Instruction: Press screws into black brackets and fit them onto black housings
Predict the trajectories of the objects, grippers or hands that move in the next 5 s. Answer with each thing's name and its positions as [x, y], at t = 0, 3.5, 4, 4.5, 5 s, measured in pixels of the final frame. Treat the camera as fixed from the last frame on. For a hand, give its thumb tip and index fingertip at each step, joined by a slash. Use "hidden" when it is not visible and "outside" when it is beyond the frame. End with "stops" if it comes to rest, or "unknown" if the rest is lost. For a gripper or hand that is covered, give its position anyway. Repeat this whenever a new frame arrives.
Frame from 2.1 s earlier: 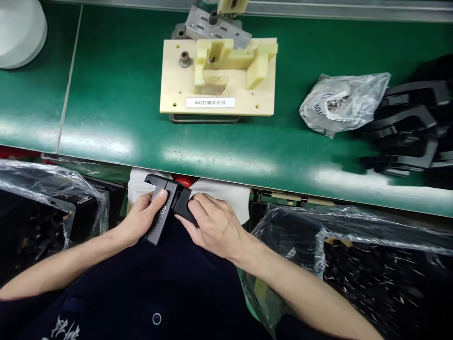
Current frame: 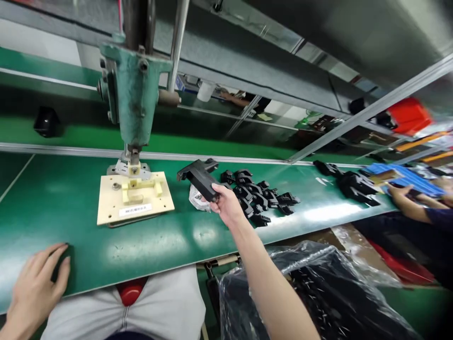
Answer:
black clamp bracket: hidden hidden hidden [76, 283] [131, 278]

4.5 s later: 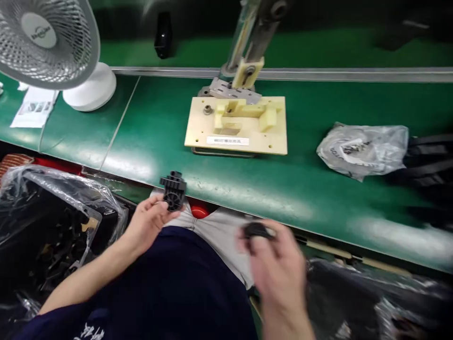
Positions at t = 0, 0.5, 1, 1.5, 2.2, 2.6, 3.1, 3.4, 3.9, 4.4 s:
black clamp bracket: [173, 190] [224, 210] [225, 230] [216, 191] [237, 112] [235, 112] [252, 113] stops
black knob screw: hidden [212, 230] [206, 234] [221, 205] [232, 121] [228, 120] [236, 121] stops
small silver fastener: hidden hidden hidden hidden hidden hidden hidden hidden [410, 158] [230, 214]
left hand: [161, 196]/[157, 196] [200, 220]/[199, 210] [193, 224]/[209, 213] [208, 211]/[215, 190] [205, 192]/[215, 182] [209, 192]/[220, 184] [197, 185]/[204, 178] [201, 188]/[209, 181] [205, 186]/[211, 183] [231, 209]/[236, 202]

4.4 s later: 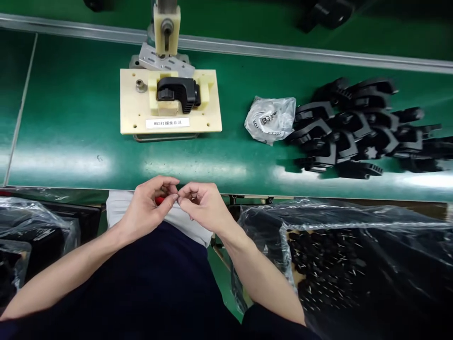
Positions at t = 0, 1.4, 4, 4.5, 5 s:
black clamp bracket: [180, 90] [180, 90] [180, 90] [180, 90] [161, 159]
black knob screw: [166, 95] [166, 95] [166, 95] [166, 95] [145, 161]
small silver fastener: [178, 198] [166, 64] hidden hidden hidden
left hand: [178, 194]/[181, 185] [169, 60]/[155, 24] [156, 89]/[132, 37] [113, 159]/[109, 146] [122, 165]/[135, 151]
right hand: [180, 199]/[179, 204] [170, 58]/[162, 65] unknown

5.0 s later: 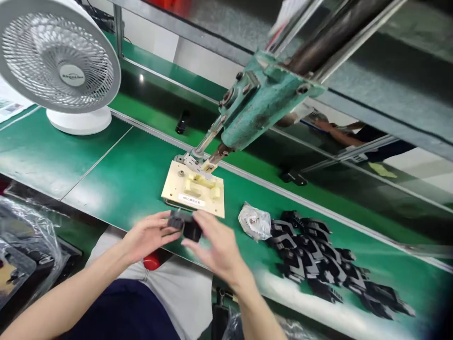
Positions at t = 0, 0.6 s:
black clamp bracket: [185, 226] [192, 254]
black knob screw: [176, 223] [186, 260]
left hand: [161, 221]/[168, 213] [154, 228]/[158, 207]
right hand: [190, 232]/[196, 208] [190, 266]/[207, 254]

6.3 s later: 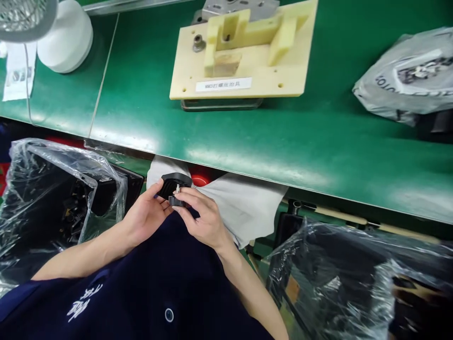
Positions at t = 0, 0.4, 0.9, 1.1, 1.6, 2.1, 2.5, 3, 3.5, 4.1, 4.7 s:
black clamp bracket: [173, 183] [173, 182] [176, 176] [200, 168] [238, 44] [251, 43] stops
black knob screw: [177, 199] [185, 192] [186, 182] [213, 173] [224, 54] [232, 51] stops
left hand: [163, 177]/[169, 180] [165, 177]/[175, 178] [167, 171]/[173, 171] [186, 165]/[195, 162] [190, 180]/[200, 185] [179, 150]/[184, 148] [196, 152]/[202, 150] [227, 137]/[231, 140] [248, 143]/[254, 150] [241, 135]/[243, 139] outside/[446, 53]
right hand: [176, 204]/[172, 196] [182, 199]/[181, 189] [181, 185]/[188, 169] [203, 173]/[205, 155] [228, 55]/[237, 29] outside/[450, 32] [449, 76]/[430, 85] outside outside outside outside/[449, 88]

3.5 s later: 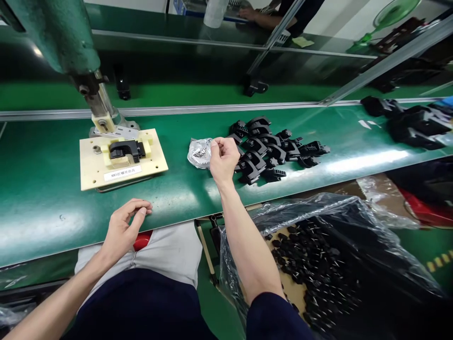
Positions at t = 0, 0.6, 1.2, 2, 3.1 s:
small silver fastener: [213, 142] [216, 146] [191, 172] [116, 165] [112, 132]
left hand: [146, 206]/[152, 208] [140, 203]/[143, 203] [186, 172]/[184, 166] [115, 165]/[113, 156] [112, 127]/[93, 102]
right hand: [215, 140]/[210, 143] [217, 146]/[212, 146] [193, 169]/[191, 174] [119, 166]/[119, 171] [115, 125]/[118, 131]

